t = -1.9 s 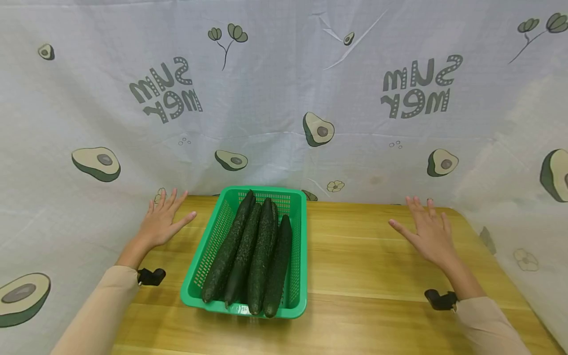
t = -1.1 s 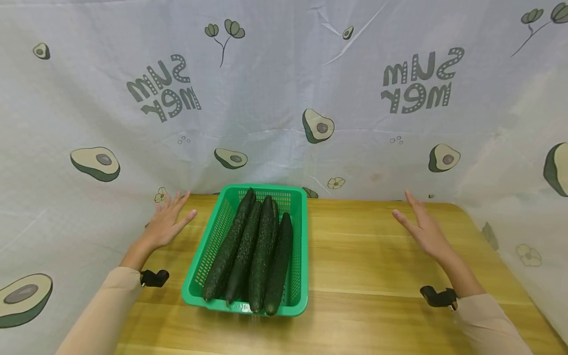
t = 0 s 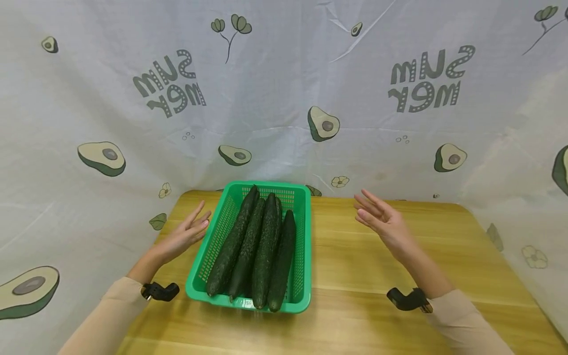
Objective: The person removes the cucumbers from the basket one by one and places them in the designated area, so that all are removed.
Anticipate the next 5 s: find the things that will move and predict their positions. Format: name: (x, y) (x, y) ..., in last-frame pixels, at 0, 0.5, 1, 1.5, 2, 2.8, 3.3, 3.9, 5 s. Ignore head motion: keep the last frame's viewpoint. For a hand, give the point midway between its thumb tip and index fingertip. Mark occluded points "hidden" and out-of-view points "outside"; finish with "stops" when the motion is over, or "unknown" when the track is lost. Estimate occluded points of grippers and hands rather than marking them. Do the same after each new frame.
left hand: (213, 212) (221, 222) stops
right hand: (373, 201) (346, 203) (322, 208) (305, 213) (299, 217) (288, 223) (284, 228) (281, 226) (286, 220)

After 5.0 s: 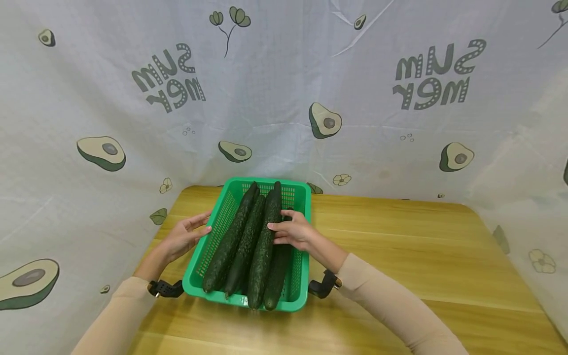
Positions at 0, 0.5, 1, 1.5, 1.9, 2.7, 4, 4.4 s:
long bumpy dark green cucumber: (264, 245) (268, 240) (271, 229) (286, 221) (302, 220) (330, 231) (328, 247) (331, 250)
right hand: (285, 218) (289, 213) (294, 200) (311, 194) (325, 195) (351, 206) (346, 224) (346, 227)

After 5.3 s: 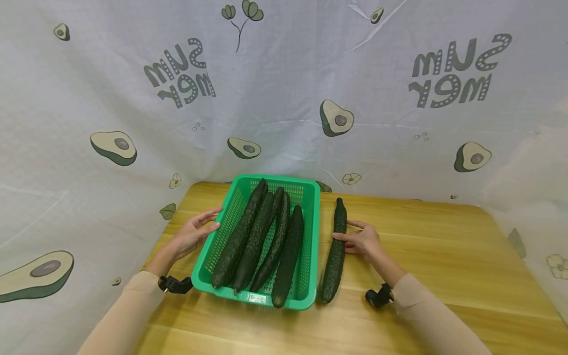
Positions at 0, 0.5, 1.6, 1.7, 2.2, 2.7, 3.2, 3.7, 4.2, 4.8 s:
slim dark green cucumber with a dried blossom tip: (255, 242) (255, 242) (255, 242) (255, 242) (255, 242) (255, 242) (255, 242) (253, 241) (253, 234) (257, 226)
right hand: (352, 229) (356, 231) (321, 178) (313, 178) (282, 189) (276, 205) (273, 214) (271, 215) (272, 207) (279, 191)

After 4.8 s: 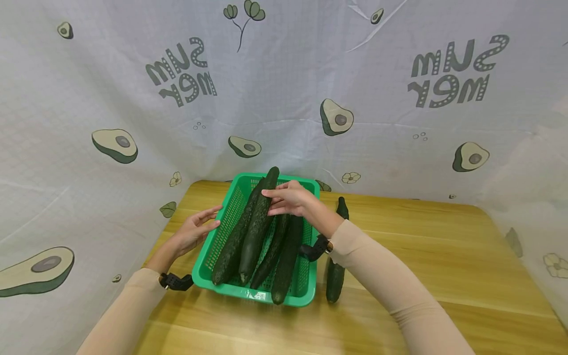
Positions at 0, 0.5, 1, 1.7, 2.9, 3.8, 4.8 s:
slim dark green cucumber with a dried blossom tip: (257, 224) (278, 213) (313, 209) (352, 229) (355, 250) stops
right hand: (279, 190) (303, 179) (337, 179) (370, 200) (369, 225) stops

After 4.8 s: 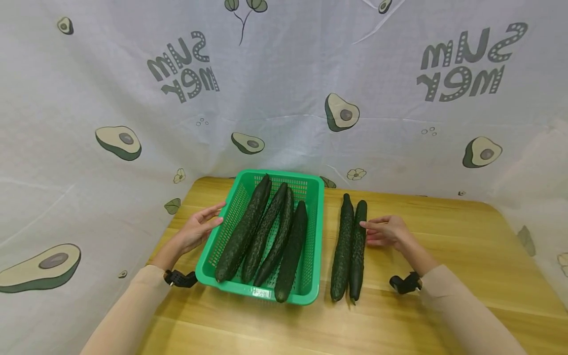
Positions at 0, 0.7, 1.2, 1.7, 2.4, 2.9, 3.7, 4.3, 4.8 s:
thick dark green cucumber with a pointed stem: (244, 228) (244, 228) (244, 228) (244, 228) (244, 228) (244, 228) (244, 233) (240, 223) (255, 209)
right hand: (377, 223) (359, 182) (323, 169) (282, 178) (266, 200) (265, 207) (267, 207) (269, 194) (287, 176)

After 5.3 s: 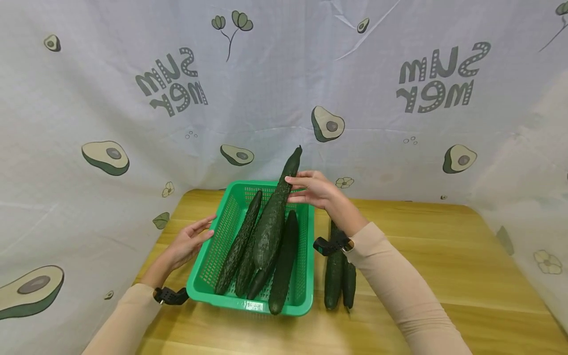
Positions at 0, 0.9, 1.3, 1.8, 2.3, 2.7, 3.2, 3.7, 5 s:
thick dark green cucumber with a pointed stem: (275, 208) (323, 222) (347, 235) (362, 250) (364, 258) (365, 259) (367, 260) (369, 261) (373, 264)
right hand: (302, 176) (347, 193) (366, 203) (379, 220) (380, 229) (380, 231) (382, 233) (383, 236) (387, 233)

